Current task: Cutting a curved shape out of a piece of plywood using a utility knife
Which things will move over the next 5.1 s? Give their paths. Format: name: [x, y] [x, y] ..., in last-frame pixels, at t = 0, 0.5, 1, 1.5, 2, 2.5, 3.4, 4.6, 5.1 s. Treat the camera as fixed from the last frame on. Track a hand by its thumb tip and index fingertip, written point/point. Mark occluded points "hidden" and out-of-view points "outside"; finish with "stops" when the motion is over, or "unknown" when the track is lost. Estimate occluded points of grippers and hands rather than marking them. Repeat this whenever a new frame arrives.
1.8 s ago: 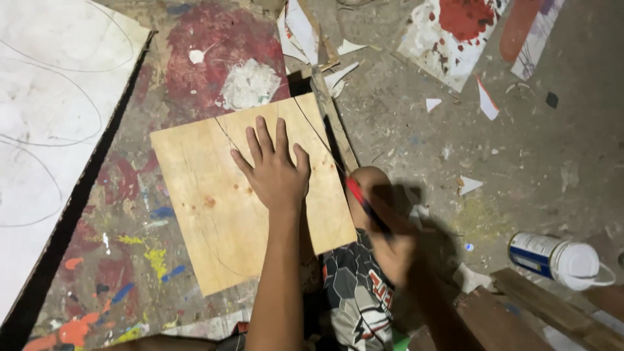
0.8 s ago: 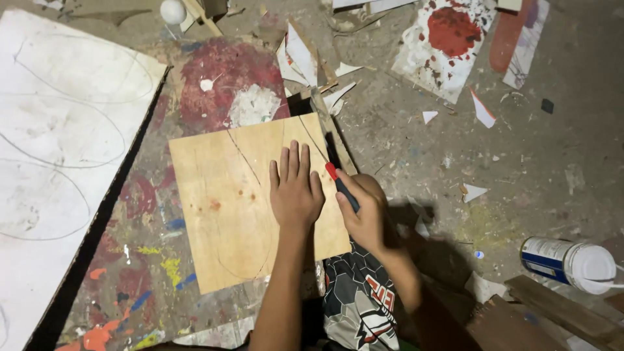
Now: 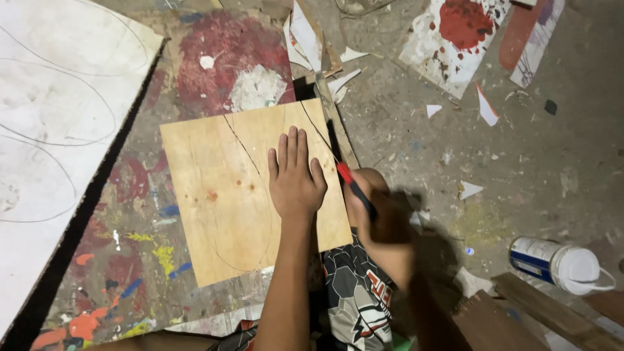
knife with red and black handle: [344, 173] [355, 189] [332, 151] [364, 174] [389, 231] [361, 201] [345, 182] [343, 169] [347, 172]
left hand: [317, 162]/[302, 132] [316, 159]/[303, 130] [317, 162]/[305, 131] [314, 161]/[303, 132] [308, 161]/[298, 133] [311, 162]/[301, 134] [309, 157]/[298, 130] [311, 154]/[303, 127] [326, 169]/[316, 152]
right hand: [353, 198]/[353, 170] [365, 217]/[362, 192] [339, 171]/[338, 147] [378, 203]/[377, 173] [408, 266]/[403, 237] [371, 226]/[373, 212] [351, 209]/[352, 185] [347, 195]/[351, 176] [349, 195]/[347, 167]

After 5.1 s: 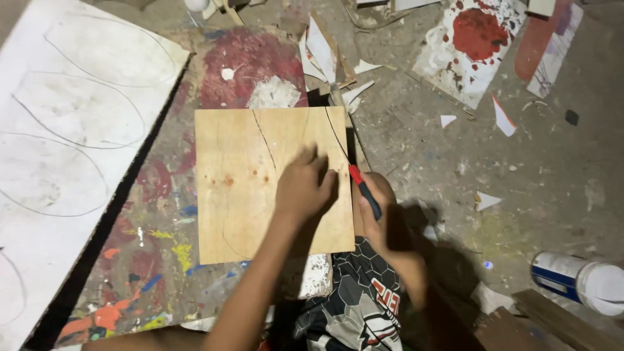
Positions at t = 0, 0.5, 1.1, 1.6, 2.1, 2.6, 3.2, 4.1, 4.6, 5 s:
knife with red and black handle: [355, 175] [354, 168] [355, 170] [352, 172] [337, 147] [363, 147] [389, 232] [328, 140] [321, 115] [385, 138]
left hand: [335, 172]/[326, 156] [281, 118]/[272, 100] [300, 133]/[284, 101] [317, 141]/[293, 113] [319, 148]/[301, 119] [314, 148]/[297, 120] [310, 146]/[298, 119] stops
right hand: [357, 197]/[356, 170] [360, 193]/[358, 167] [366, 198]/[364, 175] [360, 199]/[358, 173] [342, 167]/[340, 147] [374, 173]/[370, 156] [407, 269]/[408, 269] [334, 156]/[330, 135] [331, 117]/[325, 109] [402, 163]/[395, 139]

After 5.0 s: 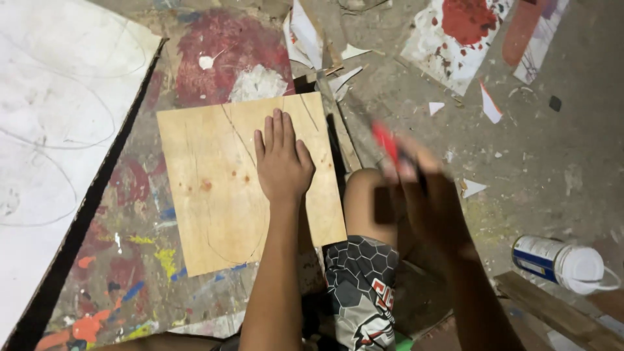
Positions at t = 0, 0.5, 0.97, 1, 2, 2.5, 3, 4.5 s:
knife with red and black handle: [383, 137] [393, 223] [385, 210] [383, 208] [383, 154] [393, 231] [390, 231] [380, 220]
right hand: [402, 165]/[393, 138] [414, 254]/[397, 220] [406, 243]/[389, 204] [396, 236]/[383, 202] [396, 182]/[391, 153] [407, 261]/[399, 241] [407, 266]/[397, 242] [390, 244]/[380, 222]

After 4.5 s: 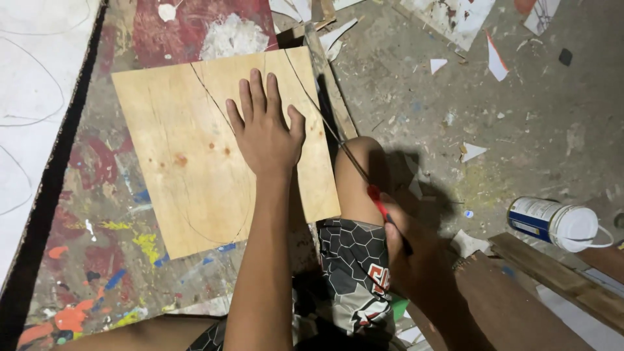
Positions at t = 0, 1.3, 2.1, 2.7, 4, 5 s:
knife with red and black handle: [375, 197] [349, 151] [349, 156] [345, 160] [316, 113] [325, 117]
left hand: [292, 110]/[272, 77] [292, 107]/[272, 75] [212, 150]/[225, 161] [292, 122]/[282, 83] [296, 117]/[284, 81] [300, 120]/[289, 82]
right hand: [387, 223]/[376, 198] [351, 169]/[347, 155] [358, 184]/[354, 150] [349, 186]/[345, 152] [323, 136]/[319, 106] [314, 152]/[323, 109]

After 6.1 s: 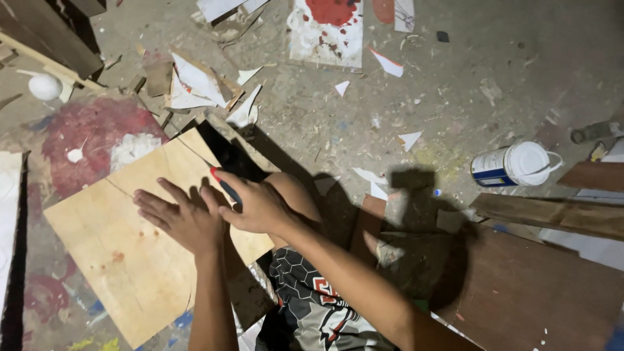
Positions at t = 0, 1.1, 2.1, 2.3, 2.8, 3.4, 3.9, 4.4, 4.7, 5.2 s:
square plywood board: [162, 234] [161, 228] [160, 232] [158, 230] [158, 227] [158, 225] [158, 229] [156, 224] [155, 229] [146, 247]
knife with red and black handle: [215, 175] [221, 169] [244, 220] [245, 211] [241, 211] [236, 207] [270, 236] [238, 206] [228, 202] [232, 212]
left hand: [201, 186]/[160, 176] [208, 187]/[185, 168] [207, 192]/[191, 166] [207, 192]/[192, 167] [206, 190]/[191, 167] [203, 188]/[183, 166] [201, 188]/[181, 166] [203, 187]/[184, 166] [201, 190]/[177, 169] [131, 262]/[140, 270]
right hand: [220, 208]/[212, 168] [234, 193]/[220, 168] [260, 242]/[242, 219] [258, 229]/[243, 209] [257, 232]/[241, 212] [253, 227]/[238, 208] [283, 251]/[270, 231] [253, 225]/[242, 206] [247, 219]/[231, 203] [245, 230]/[229, 210]

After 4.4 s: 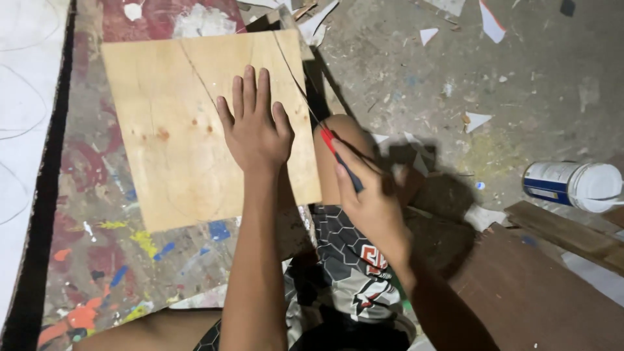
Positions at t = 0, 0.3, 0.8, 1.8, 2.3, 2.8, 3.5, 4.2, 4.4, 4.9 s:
square plywood board: [216, 128] [213, 133] [213, 152] [222, 142] [215, 139] [216, 145] [211, 142] stops
knife with red and black handle: [329, 139] [318, 131] [322, 144] [316, 139] [302, 111] [294, 114] [300, 113] [301, 112] [321, 137] [305, 114]
left hand: [277, 103]/[263, 70] [274, 105]/[253, 71] [194, 164]/[200, 175] [161, 74]/[131, 60] [187, 68]/[155, 47] [260, 52]/[225, 41] [265, 30]/[257, 28] [282, 22]/[272, 31] [283, 21]/[274, 26] [280, 23]/[270, 38]
right hand: [339, 167]/[332, 140] [331, 158]/[321, 132] [329, 169]/[320, 141] [325, 175]/[321, 140] [315, 140]/[302, 109] [300, 144]/[291, 110] [308, 151]/[300, 110] [316, 140]/[309, 114] [334, 170]/[325, 146] [317, 141]/[309, 114]

